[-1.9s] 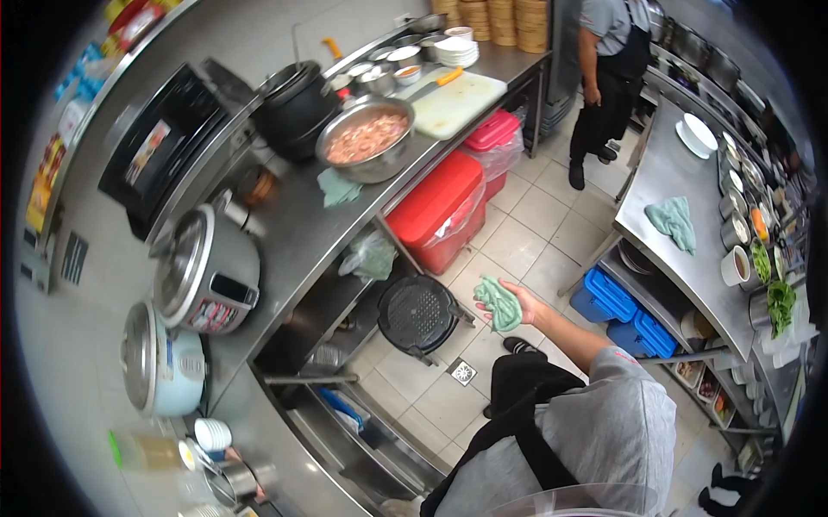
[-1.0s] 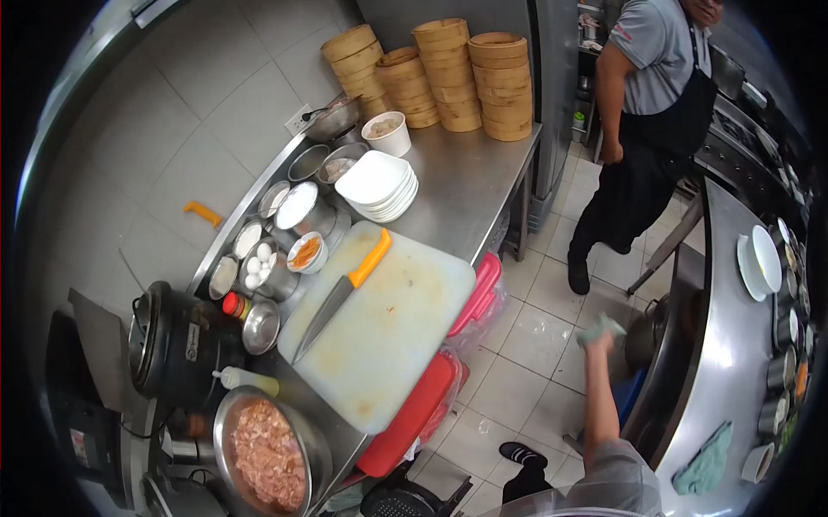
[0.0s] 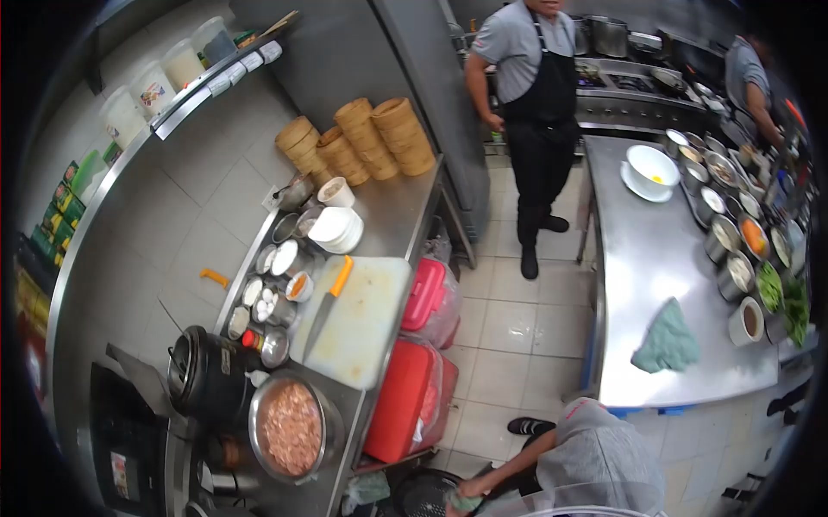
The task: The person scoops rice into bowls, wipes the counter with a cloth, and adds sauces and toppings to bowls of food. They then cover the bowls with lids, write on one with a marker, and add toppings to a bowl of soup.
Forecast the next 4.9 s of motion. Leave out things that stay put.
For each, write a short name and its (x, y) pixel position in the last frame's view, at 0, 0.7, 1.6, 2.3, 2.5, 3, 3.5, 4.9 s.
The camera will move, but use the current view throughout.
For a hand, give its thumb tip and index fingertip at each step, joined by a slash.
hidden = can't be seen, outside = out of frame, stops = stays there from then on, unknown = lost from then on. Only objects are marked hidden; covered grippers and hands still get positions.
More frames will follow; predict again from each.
green cleaning cloth: (463, 500) (636, 506) hidden hidden hidden hidden hidden hidden
left hand: (460, 468)/(454, 463) outside/(626, 513) unknown
right hand: (461, 450)/(459, 457) (659, 516)/(657, 512) unknown

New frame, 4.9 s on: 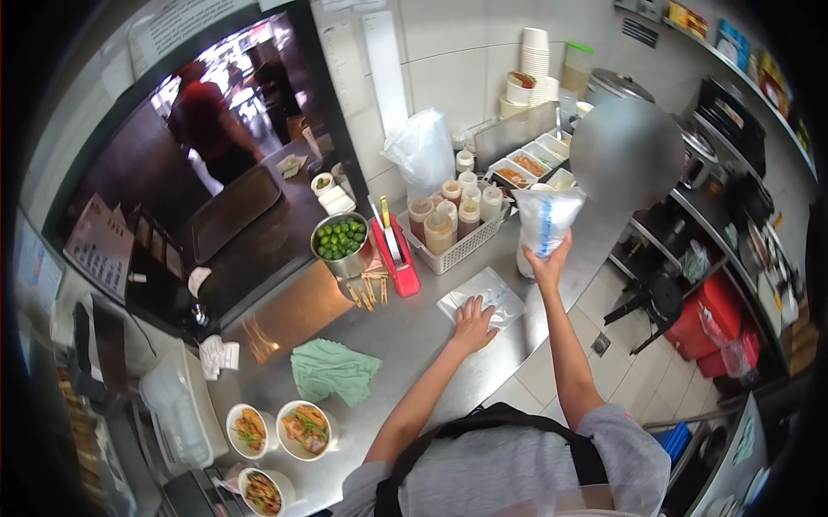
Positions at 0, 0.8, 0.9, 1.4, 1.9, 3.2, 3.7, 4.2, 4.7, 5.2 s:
green cleaning cloth: (333, 371) (334, 367) (334, 370) (351, 360) stops
squeeze bottle of amber sauce: hidden (495, 195) (497, 192) (328, 235) (252, 370) (336, 380) (372, 293) (498, 188) hidden hidden
squeeze bottle of dark brown sauce: hidden hidden hidden hidden hidden hidden hidden hidden (473, 209) (403, 235)
left hand: (497, 330)/(493, 306) (358, 332)/(360, 344) (365, 341)/(364, 346) (266, 454)/(261, 458) (265, 455)/(261, 446) (301, 448)/(304, 450) (272, 404)/(269, 397) (365, 372)/(356, 359) (375, 381)/(363, 368) (299, 509)/(296, 508)
right hand: (526, 250)/(569, 228) (483, 199)/(510, 181) (483, 199)/(506, 179) (321, 258)/(320, 221) (258, 386)/(237, 381) (336, 403)/(319, 392) (365, 319)/(367, 273) (481, 199)/(505, 177) (459, 223)/(481, 207) (391, 223)/(392, 205)

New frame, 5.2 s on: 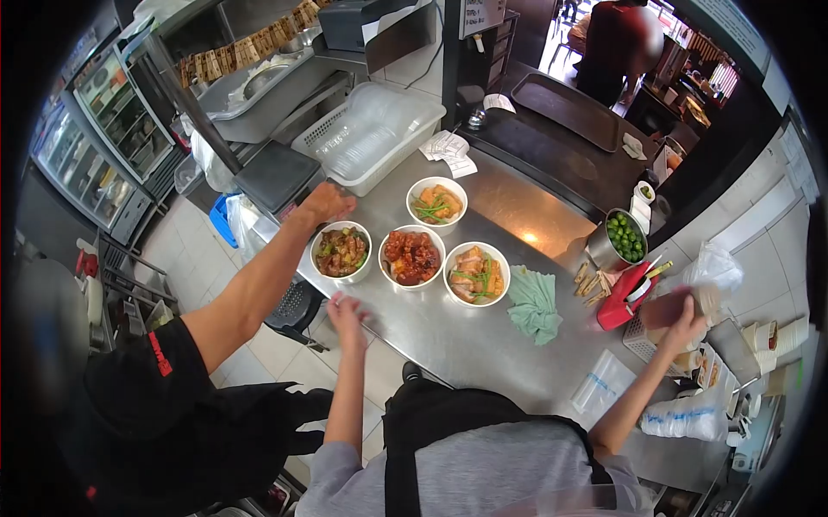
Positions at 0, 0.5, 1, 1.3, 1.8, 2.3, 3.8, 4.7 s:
paper bowl of red glazed meat: (411, 257) (411, 257) (411, 257) (411, 257) (405, 261) (404, 267) (724, 326) (726, 338)
paper bowl of brown stir-fry with green vegetables: (342, 251) (343, 251) (352, 236) stops
squeeze bottle of dark brown sauce: (675, 310) (419, 237) (403, 216) (402, 225) (603, 274) (695, 349) hidden hidden
left hand: (346, 297)/(341, 292) (312, 253)/(314, 257) (327, 252)/(331, 256) (372, 289)/(378, 289) (392, 283)/(394, 285) (398, 303)/(383, 280) (724, 335)/(714, 329) (724, 344)/(714, 338)
right hand: (685, 298)/(692, 290) (414, 258)/(418, 222) (377, 231)/(384, 221) (374, 229)/(384, 205) (574, 290)/(616, 262) (684, 346)/(708, 352) (708, 376)/(707, 375) (719, 378)/(718, 374)

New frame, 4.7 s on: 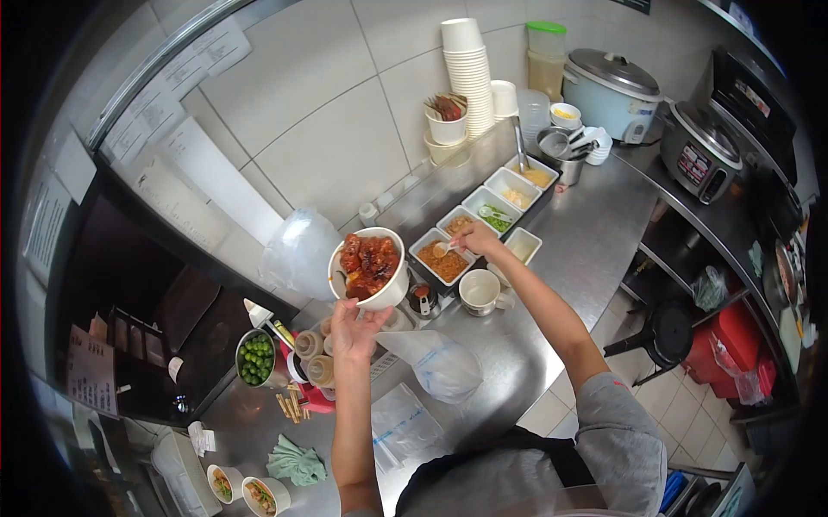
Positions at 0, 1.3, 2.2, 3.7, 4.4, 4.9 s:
green cleaning cloth: (295, 461) (295, 461) (291, 462) (336, 441) (332, 448) (332, 451)
paper bowl of red glazed meat: (367, 268) (301, 353) (301, 516) (307, 498) stops
left hand: (354, 300)/(360, 292) (303, 398)/(303, 365) outside (284, 480)/(282, 478) stops
right hand: (458, 243)/(453, 243) (446, 263)/(444, 256) (295, 473)/(291, 470) (294, 468)/(294, 467) (293, 476)/(292, 474) (301, 475)/(301, 478)

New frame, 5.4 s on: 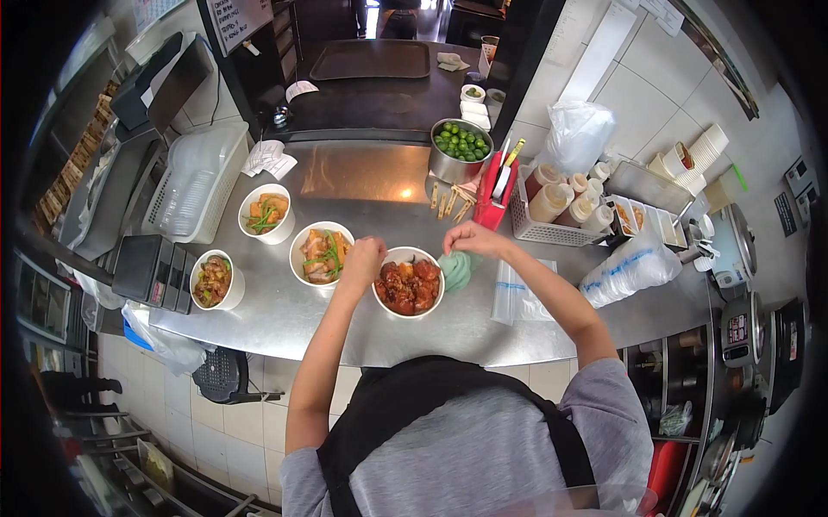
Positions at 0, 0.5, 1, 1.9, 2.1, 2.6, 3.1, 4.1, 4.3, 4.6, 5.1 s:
green cleaning cloth: (454, 269) (481, 246) (481, 245) (461, 267) (464, 267) (450, 272) (440, 272) (429, 278) (426, 279) (426, 278) (436, 278)
paper bowl of red glazed meat: (408, 283) (406, 272) (406, 272) (415, 256) (417, 257) (413, 245) (405, 234) (404, 215) stops
paper bowl of brown stir-fry with green vegetables: (213, 280) (213, 280) (213, 280) (213, 280) (213, 280) (213, 280) (213, 280) (212, 281) (212, 282) (239, 307) (338, 334)
left hand: (383, 250)/(381, 251) (458, 240)/(466, 223) (460, 237)/(471, 230) (382, 239)/(377, 242) (385, 248)/(380, 248) (393, 263)/(390, 266) (403, 261)/(400, 264) (230, 270)/(235, 272) (230, 276)/(234, 281) (243, 333)/(245, 335) (305, 347)/(308, 355)
right hand: (455, 253)/(446, 256) (495, 224)/(486, 220) (490, 231)/(489, 223) (456, 253)/(448, 248) (460, 256)/(452, 251) (452, 267)/(447, 259) (439, 258)/(435, 250) (447, 275)/(448, 257) (439, 276)/(440, 260) (442, 277)/(443, 261) (454, 267)/(463, 262)

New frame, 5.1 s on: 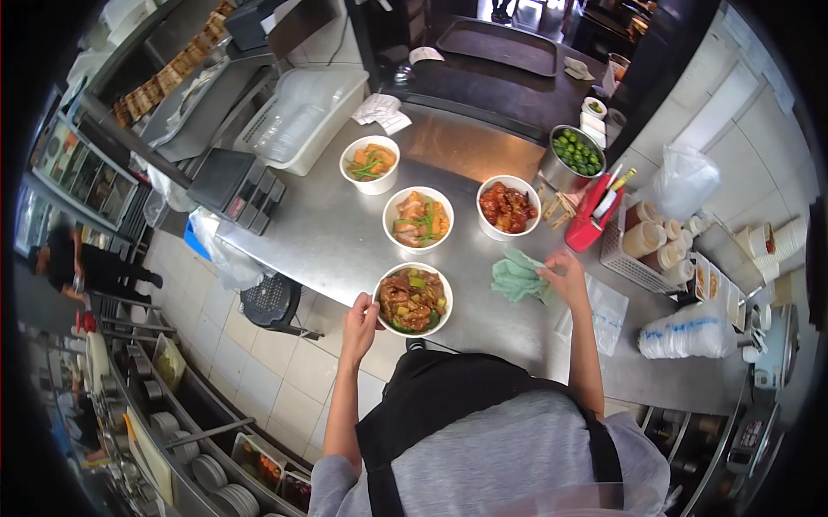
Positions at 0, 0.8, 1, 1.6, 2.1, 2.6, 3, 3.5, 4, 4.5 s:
green cleaning cloth: (520, 277) (516, 285) (519, 282) (499, 251) (505, 252) (526, 280) (530, 283) (541, 267) stops
paper bowl of brown stir-fry with green vegetables: (413, 300) (478, 290) (480, 291) (484, 291) (485, 289) (476, 282) (481, 276) stops
left hand: (375, 302)/(375, 310) (453, 255)/(445, 259) (459, 262)/(452, 263) (461, 262)/(455, 260) (463, 261)/(456, 258) (445, 265)/(440, 267) (446, 269)/(444, 272) (373, 194)/(376, 194) (293, 103)/(290, 93) (284, 87)/(275, 88)
right hand: (541, 272)/(550, 270) (491, 249)/(490, 251) (493, 247)/(491, 249) (493, 253)/(494, 248) (496, 256)/(500, 253) (524, 278)/(523, 275) (525, 297)/(526, 295) (543, 284)/(546, 270) (607, 302)/(622, 289) (601, 307)/(618, 295)

